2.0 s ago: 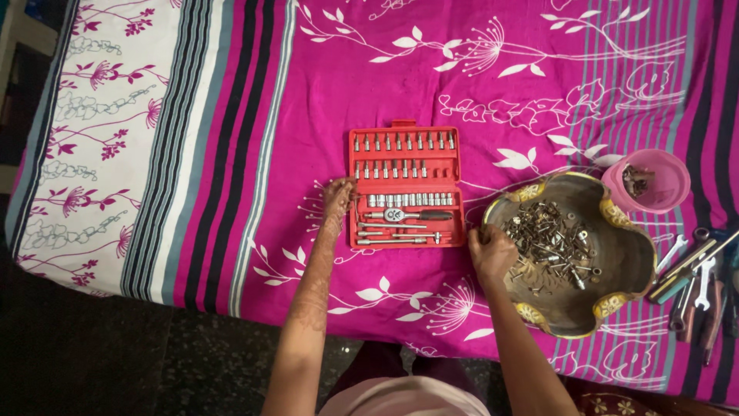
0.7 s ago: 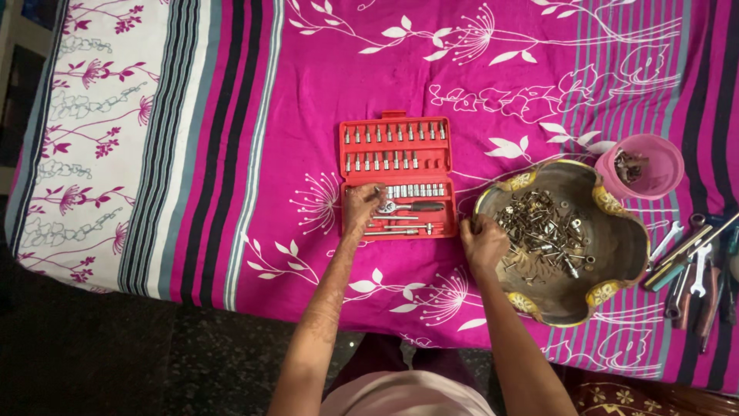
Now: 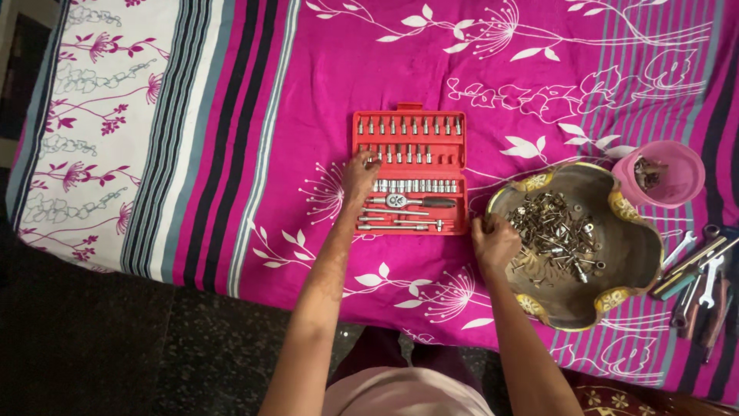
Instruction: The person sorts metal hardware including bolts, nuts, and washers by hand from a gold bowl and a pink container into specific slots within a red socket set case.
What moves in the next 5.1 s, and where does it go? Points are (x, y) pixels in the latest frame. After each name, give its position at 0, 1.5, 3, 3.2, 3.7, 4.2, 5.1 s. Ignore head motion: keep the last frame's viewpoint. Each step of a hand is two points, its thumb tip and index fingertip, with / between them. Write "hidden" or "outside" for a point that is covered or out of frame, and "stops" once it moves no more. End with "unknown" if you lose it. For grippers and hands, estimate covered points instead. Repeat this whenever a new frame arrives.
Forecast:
small chrome bit socket: (379, 156) hidden hidden (443, 154) (447, 152) (445, 154) (454, 153)
left hand: (378, 164)/(374, 157) (441, 158)/(436, 159) (426, 163)/(427, 142) (439, 160)/(443, 143) (446, 148)/(446, 150) (441, 149)/(438, 142) (435, 164)/(430, 158)

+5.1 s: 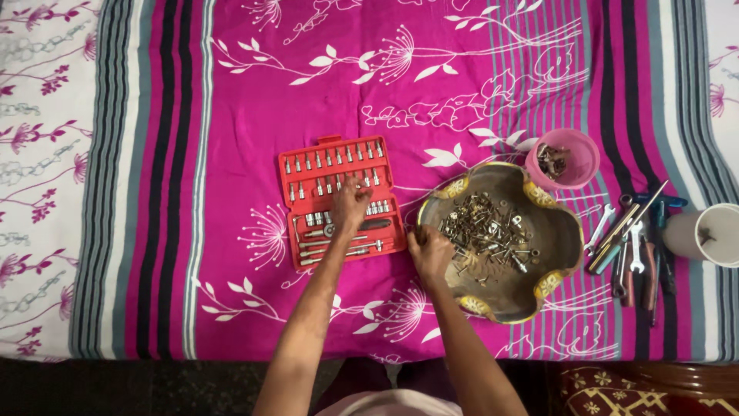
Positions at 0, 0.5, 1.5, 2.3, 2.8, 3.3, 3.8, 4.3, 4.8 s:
left hand: (368, 192)/(363, 188) (421, 249)/(414, 244) (434, 260)/(427, 259) (432, 255)/(424, 255) (342, 164)/(341, 155) (353, 165)/(346, 160) (347, 162)/(349, 157) (346, 159)/(346, 152) (337, 156)/(344, 155)
right hand: (415, 234)/(421, 243) (427, 238)/(431, 244) (493, 271)/(494, 253) (471, 269)/(483, 247) (449, 276)/(454, 274) (454, 281)/(457, 279) (453, 277)/(457, 275) (452, 277)/(455, 278) (446, 279)/(449, 279)

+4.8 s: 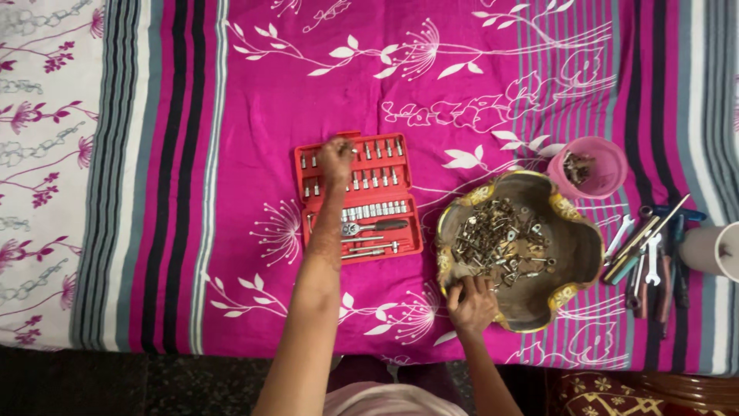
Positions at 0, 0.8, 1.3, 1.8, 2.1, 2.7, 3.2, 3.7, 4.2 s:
small chrome bit socket: (394, 177) (394, 177) (394, 177) (354, 152) (355, 148) (348, 154) (353, 149) (358, 143) (358, 143)
small chrome bit socket: (350, 148) hidden hidden hidden hidden hidden hidden (395, 166) (392, 168)
left hand: (350, 147)/(357, 146) (397, 183)/(389, 173) (393, 182)/(395, 176) (356, 150)/(355, 154) (358, 153)/(356, 150) (355, 162)/(349, 160) (354, 155)/(354, 149) (397, 167)/(398, 161) (391, 162)/(395, 156)

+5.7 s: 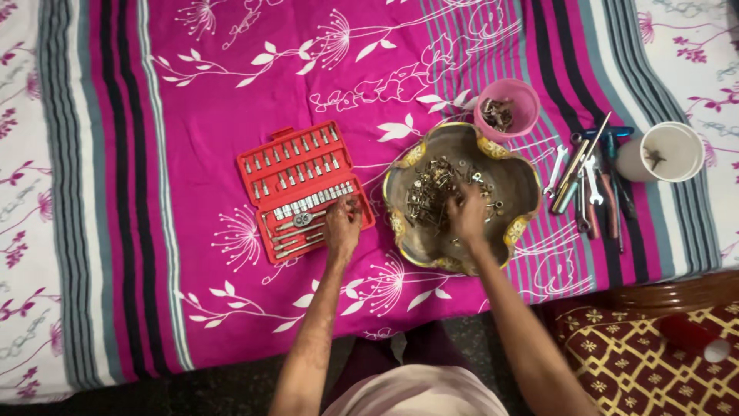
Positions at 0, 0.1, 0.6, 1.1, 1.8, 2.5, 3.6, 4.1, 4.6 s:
short chrome socket: hidden hidden hidden hidden hidden hidden (485, 188) (441, 211) (417, 231)
left hand: (359, 209)/(354, 199) (360, 219)/(356, 208) (404, 239)/(402, 231) (416, 239)/(412, 231) (411, 238)/(407, 230) (411, 237)/(406, 228) (412, 239)/(404, 226) (430, 225)/(428, 206) (408, 237)/(408, 220)
right hand: (450, 197)/(453, 184) (459, 185)/(457, 174) (459, 193)/(454, 187) (458, 195)/(450, 190) (515, 175)/(516, 168) (534, 180)/(534, 171) (496, 198)/(488, 192) (454, 219)/(440, 212) (423, 247)/(426, 234)

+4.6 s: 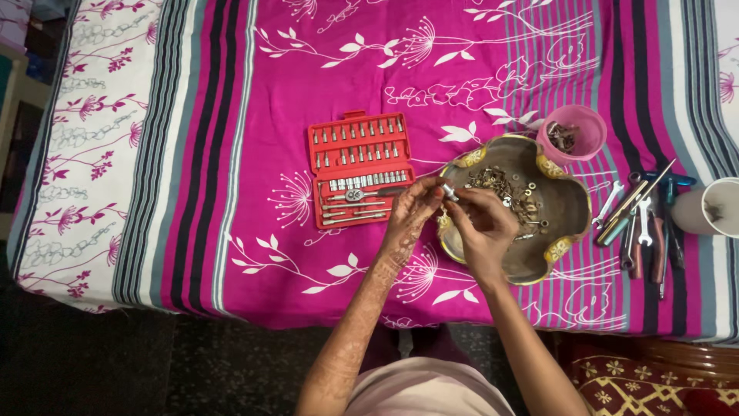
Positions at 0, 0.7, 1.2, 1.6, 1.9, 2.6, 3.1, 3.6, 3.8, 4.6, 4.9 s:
short chrome socket: (449, 193) (432, 195) (432, 194) (424, 190) (385, 214) (343, 186) (407, 176) stops
left hand: (439, 199)/(442, 186) (421, 191)/(437, 185) (420, 190)/(437, 186) (425, 197)/(425, 188) (384, 213)/(383, 206) (341, 185)/(341, 180) (407, 181)/(410, 173) (402, 178)/(408, 170) (400, 176)/(402, 174) stops
right hand: (451, 205)/(457, 193) (434, 207)/(441, 192) (433, 210)/(440, 191) (431, 204)/(435, 191) (411, 224)/(411, 217) (425, 208)/(429, 205) (421, 208)/(425, 205) (421, 208)/(426, 209) (420, 209)/(425, 210) (423, 210)/(424, 208) (496, 203)/(500, 197)

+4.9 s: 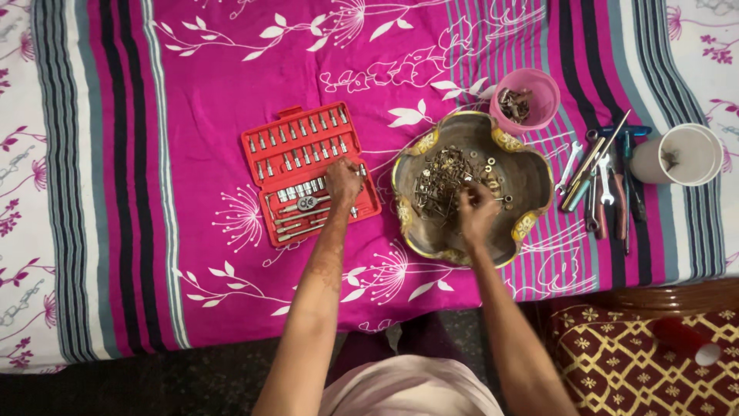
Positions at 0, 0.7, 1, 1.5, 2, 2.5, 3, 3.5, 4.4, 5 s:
flat metal washer: hidden hidden (495, 176) (521, 96) stops
small chrome bit socket: hidden hidden hidden hidden hidden (472, 200) (372, 207) (304, 182) (306, 156) (353, 149)
left hand: (355, 173)/(356, 169) (412, 216)/(418, 208) (409, 217)/(417, 206) (410, 218)/(419, 206) (408, 219)/(419, 207) (410, 214)/(419, 206) (368, 212)/(375, 209) (300, 179)/(298, 176) (309, 153)/(308, 150) (351, 148)/(357, 143)
right hand: (463, 190)/(466, 182) (481, 182)/(482, 175) (501, 186)/(506, 161) (530, 141)/(531, 128) (473, 222)/(464, 209) (468, 204)/(474, 191) (379, 215)/(390, 184) (381, 199)/(380, 185) (384, 212)/(382, 205) (379, 214)/(379, 206)

